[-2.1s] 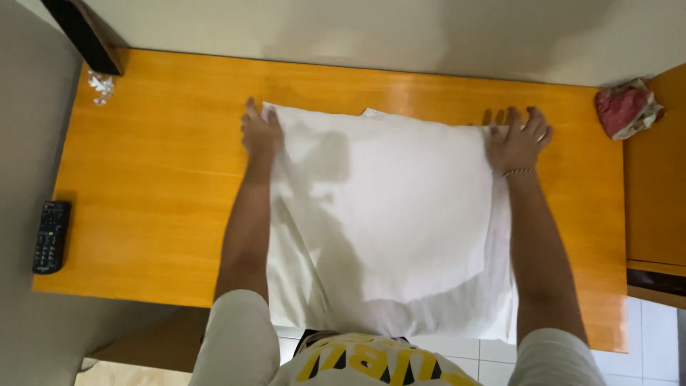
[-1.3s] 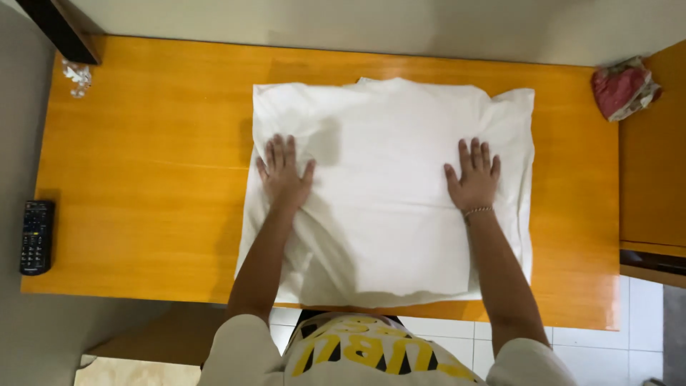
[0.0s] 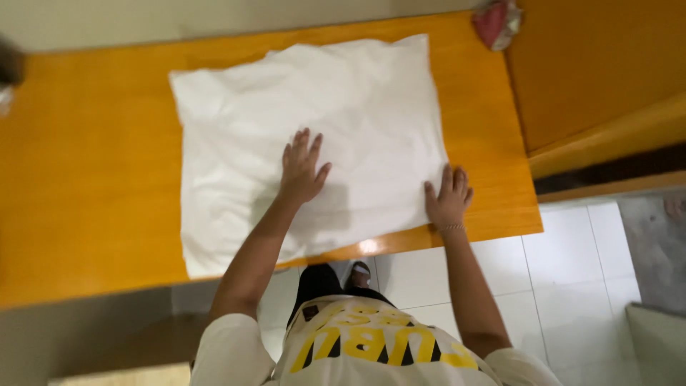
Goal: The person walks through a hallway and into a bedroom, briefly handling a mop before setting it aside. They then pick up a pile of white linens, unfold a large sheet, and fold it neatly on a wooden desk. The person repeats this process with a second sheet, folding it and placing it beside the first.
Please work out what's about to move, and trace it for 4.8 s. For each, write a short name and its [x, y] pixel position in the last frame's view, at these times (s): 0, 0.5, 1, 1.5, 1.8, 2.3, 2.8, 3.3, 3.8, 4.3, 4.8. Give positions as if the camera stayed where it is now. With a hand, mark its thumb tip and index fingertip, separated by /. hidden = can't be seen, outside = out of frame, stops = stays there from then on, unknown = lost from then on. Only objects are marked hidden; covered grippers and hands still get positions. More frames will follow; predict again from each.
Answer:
large white sheet: [311, 152] [327, 181] [369, 149] outside [389, 157] [372, 168] [369, 131] [363, 144] [354, 142] stops
left hand: [326, 161]/[315, 133] [388, 86]/[369, 40] [390, 16]/[379, 5] outside [297, 187]/[304, 179] [280, 187]/[288, 178] [285, 97]/[265, 89] [325, 102]/[309, 77] [239, 82]/[241, 91] [257, 91]/[247, 81] [287, 89]/[263, 69]
right hand: [426, 185]/[452, 167] [424, 223]/[421, 220] [520, 161]/[509, 142] outside [487, 224]/[492, 203] [495, 213]/[495, 194] [462, 95]/[469, 93] [417, 100]/[434, 82] [441, 81]/[455, 91] [421, 70]/[426, 57] [435, 108]/[453, 82]

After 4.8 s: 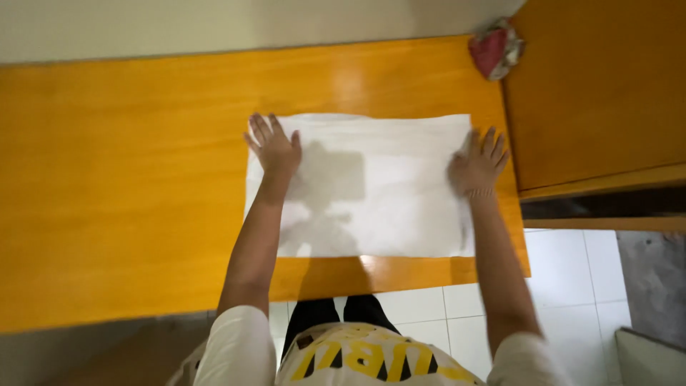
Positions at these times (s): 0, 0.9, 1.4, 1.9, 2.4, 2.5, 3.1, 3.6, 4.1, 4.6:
large white sheet: [364, 186] [448, 98] [368, 193] [343, 233] [353, 203] [351, 211] [347, 209] [403, 197] [429, 201] [411, 211]
left hand: [302, 134]/[278, 113] [395, 24]/outside [303, 202]/[306, 191] [275, 238]/[285, 220] [300, 170]/[276, 154] [304, 178]/[281, 158] [305, 181]/[282, 161] [368, 194]/[344, 176] [431, 205]/[414, 171] [377, 226]/[375, 211]
right hand: [452, 156]/[471, 132] [562, 129]/[596, 108] [426, 261]/[429, 258] [437, 267]/[445, 240] [415, 152]/[430, 135] [417, 159]/[425, 145] [391, 182]/[405, 157] [449, 183]/[467, 160] [433, 193]/[450, 162] [452, 227]/[461, 203]

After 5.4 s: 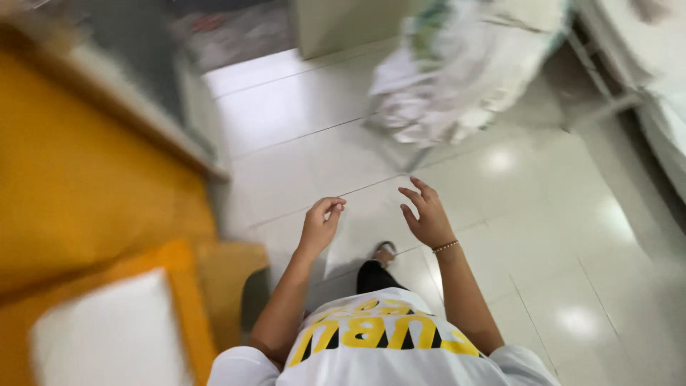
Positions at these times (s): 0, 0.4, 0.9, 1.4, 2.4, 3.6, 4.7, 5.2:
small off-white pillowcase: [525, 13] [525, 13] [525, 13] [581, 129] outside outside outside outside
left hand: [338, 205]/[342, 202] [478, 190]/[480, 186] [503, 147]/[503, 149] [517, 138]/[518, 138] outside outside outside outside
right hand: [402, 209]/[399, 192] [524, 213]/[528, 198] [553, 130]/[556, 118] [666, 125]/[651, 124] outside outside outside outside

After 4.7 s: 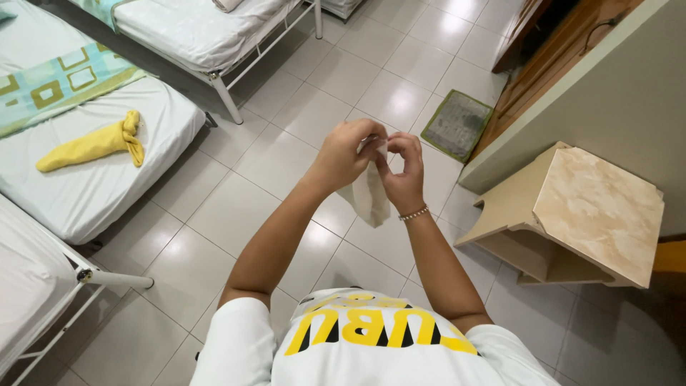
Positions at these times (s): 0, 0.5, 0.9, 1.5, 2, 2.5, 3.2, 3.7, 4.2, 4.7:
small off-white pillowcase: [368, 188] [375, 175] [359, 186] [356, 208] [309, 192] [308, 192] [494, 214] outside outside hidden
left hand: [377, 142]/[381, 136] [366, 118]/[367, 107] [369, 130]/[373, 119] [361, 165]/[363, 154] [316, 151]/[320, 139] [245, 137]/[239, 129] [441, 120]/[450, 119] [638, 246]/[650, 253] outside outside
right hand: [375, 156]/[387, 144] [349, 190]/[368, 178] [377, 162]/[379, 155] [358, 164]/[367, 157] [338, 188]/[343, 180] [397, 189]/[396, 180] [613, 299]/[614, 293] outside outside unknown

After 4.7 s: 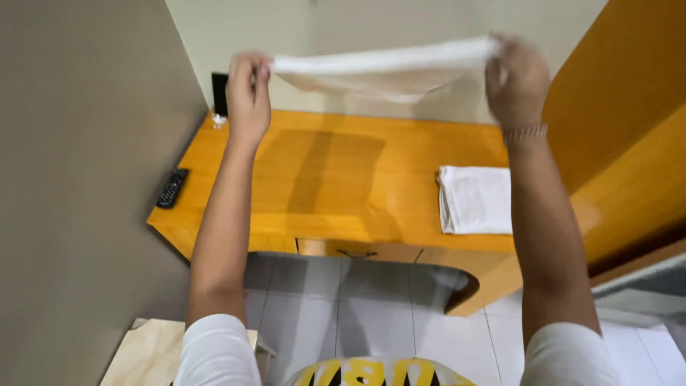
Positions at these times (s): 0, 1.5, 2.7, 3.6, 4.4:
small off-white pillowcase: [381, 71] [355, 280] [364, 220] [393, 246] [388, 261]
left hand: [261, 72]/[266, 71] [291, 272]/[291, 265] [313, 254]/[314, 255] [335, 287]/[342, 275] [364, 248]/[360, 232]
right hand: [492, 67]/[493, 66] [397, 250]/[396, 245] [435, 242]/[429, 236] [410, 296]/[407, 282] [403, 265]/[412, 248]

